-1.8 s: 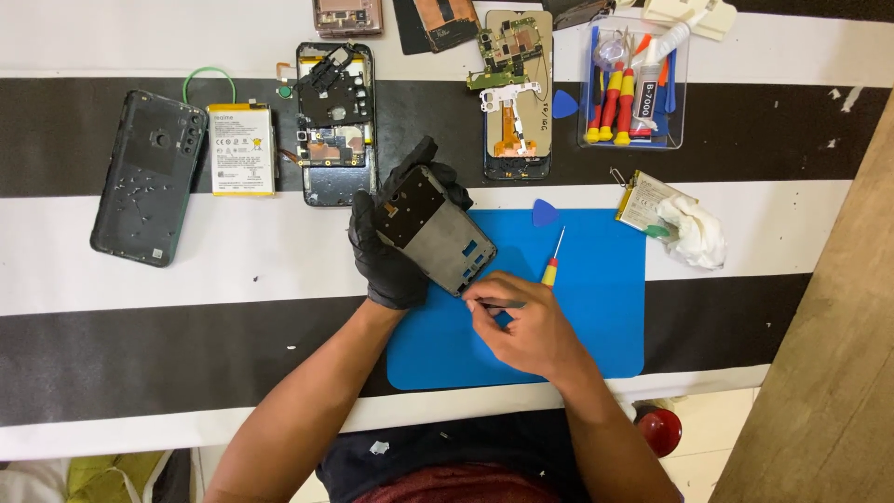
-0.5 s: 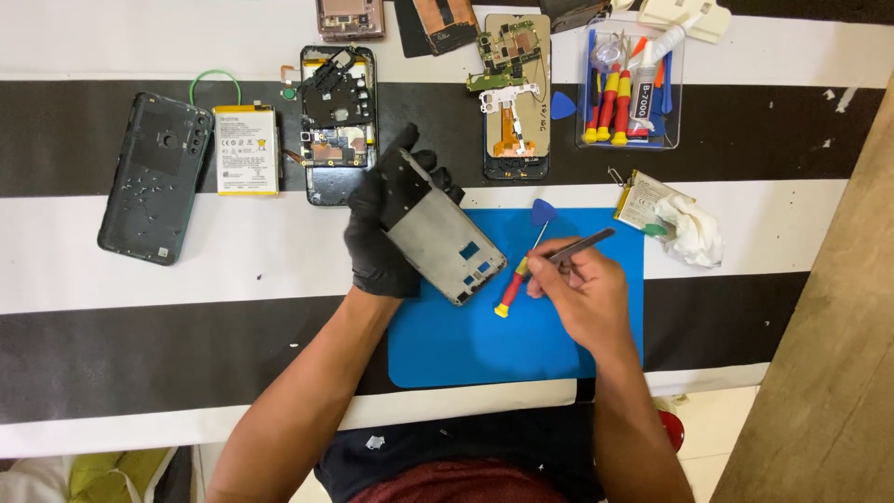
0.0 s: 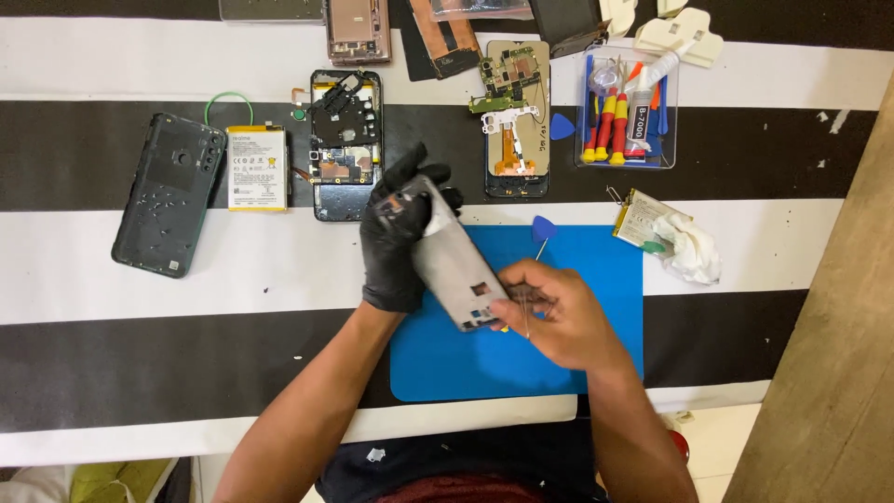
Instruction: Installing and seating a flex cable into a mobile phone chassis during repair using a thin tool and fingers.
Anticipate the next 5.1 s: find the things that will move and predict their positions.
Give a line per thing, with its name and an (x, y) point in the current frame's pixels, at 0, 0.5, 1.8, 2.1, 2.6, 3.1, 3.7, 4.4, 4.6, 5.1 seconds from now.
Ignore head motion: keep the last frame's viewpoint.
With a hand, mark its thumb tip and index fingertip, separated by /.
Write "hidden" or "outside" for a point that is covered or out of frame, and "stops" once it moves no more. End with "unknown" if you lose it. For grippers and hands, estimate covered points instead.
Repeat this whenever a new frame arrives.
gray phone chassis with orange flex cable: (447, 256) (451, 232) (455, 252) (458, 253) (446, 232) (445, 217) (448, 219) (473, 263) (479, 269) (477, 239)
metal tweezers: (527, 314) (479, 327) (574, 241) (577, 248) (567, 247) (566, 248) (587, 239) (581, 236) (601, 219) (564, 242)
left hand: (441, 191)/(409, 153) (436, 215)/(461, 185) (484, 215)/(470, 202) (506, 220)/(480, 211) (460, 200)/(443, 188) (447, 188)/(432, 181) (445, 190)/(435, 184) (493, 230)/(481, 219) (503, 246)/(491, 232) (488, 216)/(474, 201)
right hand: (498, 306)/(492, 294) (459, 302)/(480, 297) (544, 221)/(543, 209) (539, 228)/(543, 221) (529, 230)/(532, 223) (520, 239)/(528, 234) (546, 233)/(550, 230) (545, 228)/(541, 210) (568, 215)/(569, 194) (527, 223)/(527, 198)

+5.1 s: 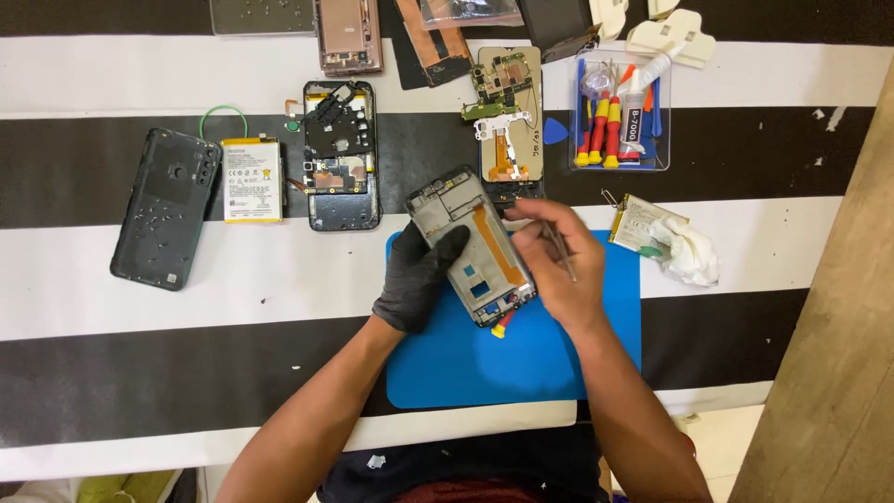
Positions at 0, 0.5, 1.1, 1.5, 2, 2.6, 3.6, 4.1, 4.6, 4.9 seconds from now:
gray phone chassis with orange flex cable: (472, 246) (482, 235) (495, 225) (489, 220) (475, 215) (476, 215) (477, 206) (478, 206) (494, 220) (502, 229)
metal tweezers: (559, 247) (557, 241) (571, 240) (571, 244) (555, 272) (556, 268) (562, 258) (560, 261) (568, 268) (580, 272)
left hand: (482, 223)/(468, 207) (477, 232)/(467, 204) (478, 251)/(475, 214) (465, 229)/(466, 208) (457, 217)/(452, 196) (463, 213)/(458, 197) (490, 221)/(471, 201) (490, 230)/(476, 226) (485, 236)/(471, 219) (489, 245)/(474, 222)
right hand: (521, 229)/(520, 204) (521, 224)/(520, 206) (547, 219)/(539, 211) (541, 229)/(537, 223) (521, 238)/(510, 248) (522, 234)/(513, 248) (531, 238)/(519, 232) (533, 244)/(527, 235) (529, 244)/(528, 243) (542, 237)/(534, 252)

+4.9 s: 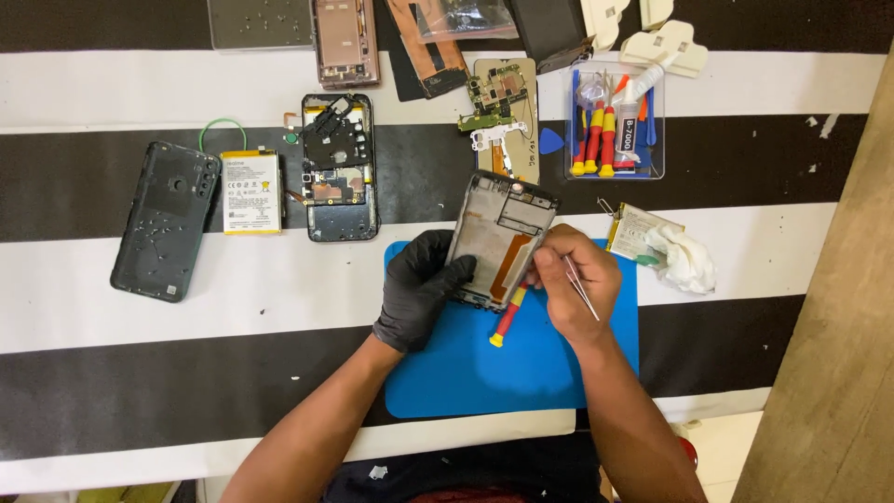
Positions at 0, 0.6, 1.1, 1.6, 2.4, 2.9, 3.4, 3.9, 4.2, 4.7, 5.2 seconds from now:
gray phone chassis with orange flex cable: (499, 240) (484, 263) (471, 261) (445, 241) (454, 245) (453, 245) (454, 244) (454, 244) (448, 242) (446, 242) (474, 254)
metal tweezers: (576, 282) (556, 286) (576, 260) (554, 281) (544, 281) (546, 279) (544, 276) (541, 272) (534, 273) (550, 280) (542, 279)
left hand: (486, 256)/(471, 233) (483, 256)/(469, 222) (478, 244)/(462, 217) (452, 207)/(443, 194) (458, 210)/(441, 194) (450, 211)/(434, 199) (450, 212)/(434, 199) (459, 212)/(440, 197) (443, 208)/(429, 197) (440, 222)/(422, 193) (466, 246)/(452, 208)
right hand: (538, 249)/(530, 263) (519, 253)/(520, 271) (539, 245)/(539, 242) (521, 261)/(524, 250) (505, 266)/(503, 256) (513, 257)/(510, 249) (512, 256)/(510, 248) (509, 252)/(508, 244) (502, 254)/(500, 247) (515, 254)/(510, 245) (503, 249)/(502, 259)

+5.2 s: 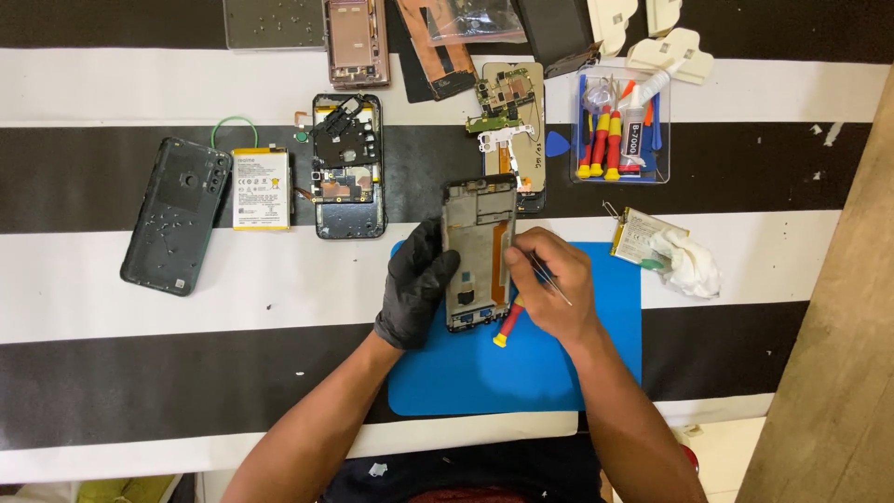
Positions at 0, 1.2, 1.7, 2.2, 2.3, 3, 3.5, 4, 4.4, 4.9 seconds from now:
gray phone chassis with orange flex cable: (479, 251) (498, 233) (473, 243) (461, 245) (460, 243) (516, 211) (514, 221) (497, 228) stops
metal tweezers: (546, 277) (567, 267) (546, 270) (535, 273) (532, 272) (566, 252) (562, 252) (546, 255) stops
left hand: (472, 243)/(457, 206) (490, 261)/(477, 223) (484, 247)/(476, 216) (473, 226)/(461, 206) (472, 222)/(460, 202) (479, 246)/(472, 206) (480, 255)/(486, 221) (486, 249)/(472, 217) stops
right hand: (508, 246)/(507, 257) (534, 232)/(523, 253) (509, 237)/(505, 248) (497, 252)/(495, 249) (497, 252)/(494, 246) (536, 231)/(550, 211) (537, 229)/(544, 210) (524, 233)/(521, 213) stops

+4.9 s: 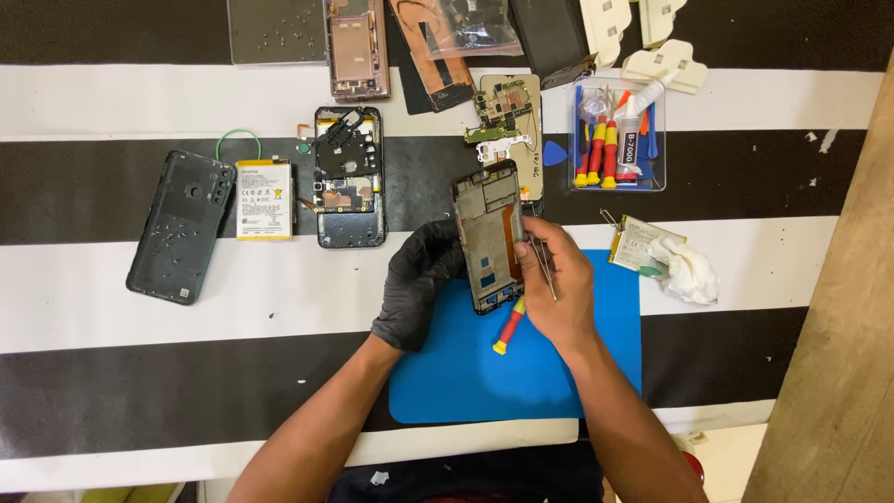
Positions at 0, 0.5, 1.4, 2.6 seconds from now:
left hand: (482, 256)/(466, 227) (482, 253)/(465, 223) (480, 258)/(469, 236) (472, 264)/(472, 258)

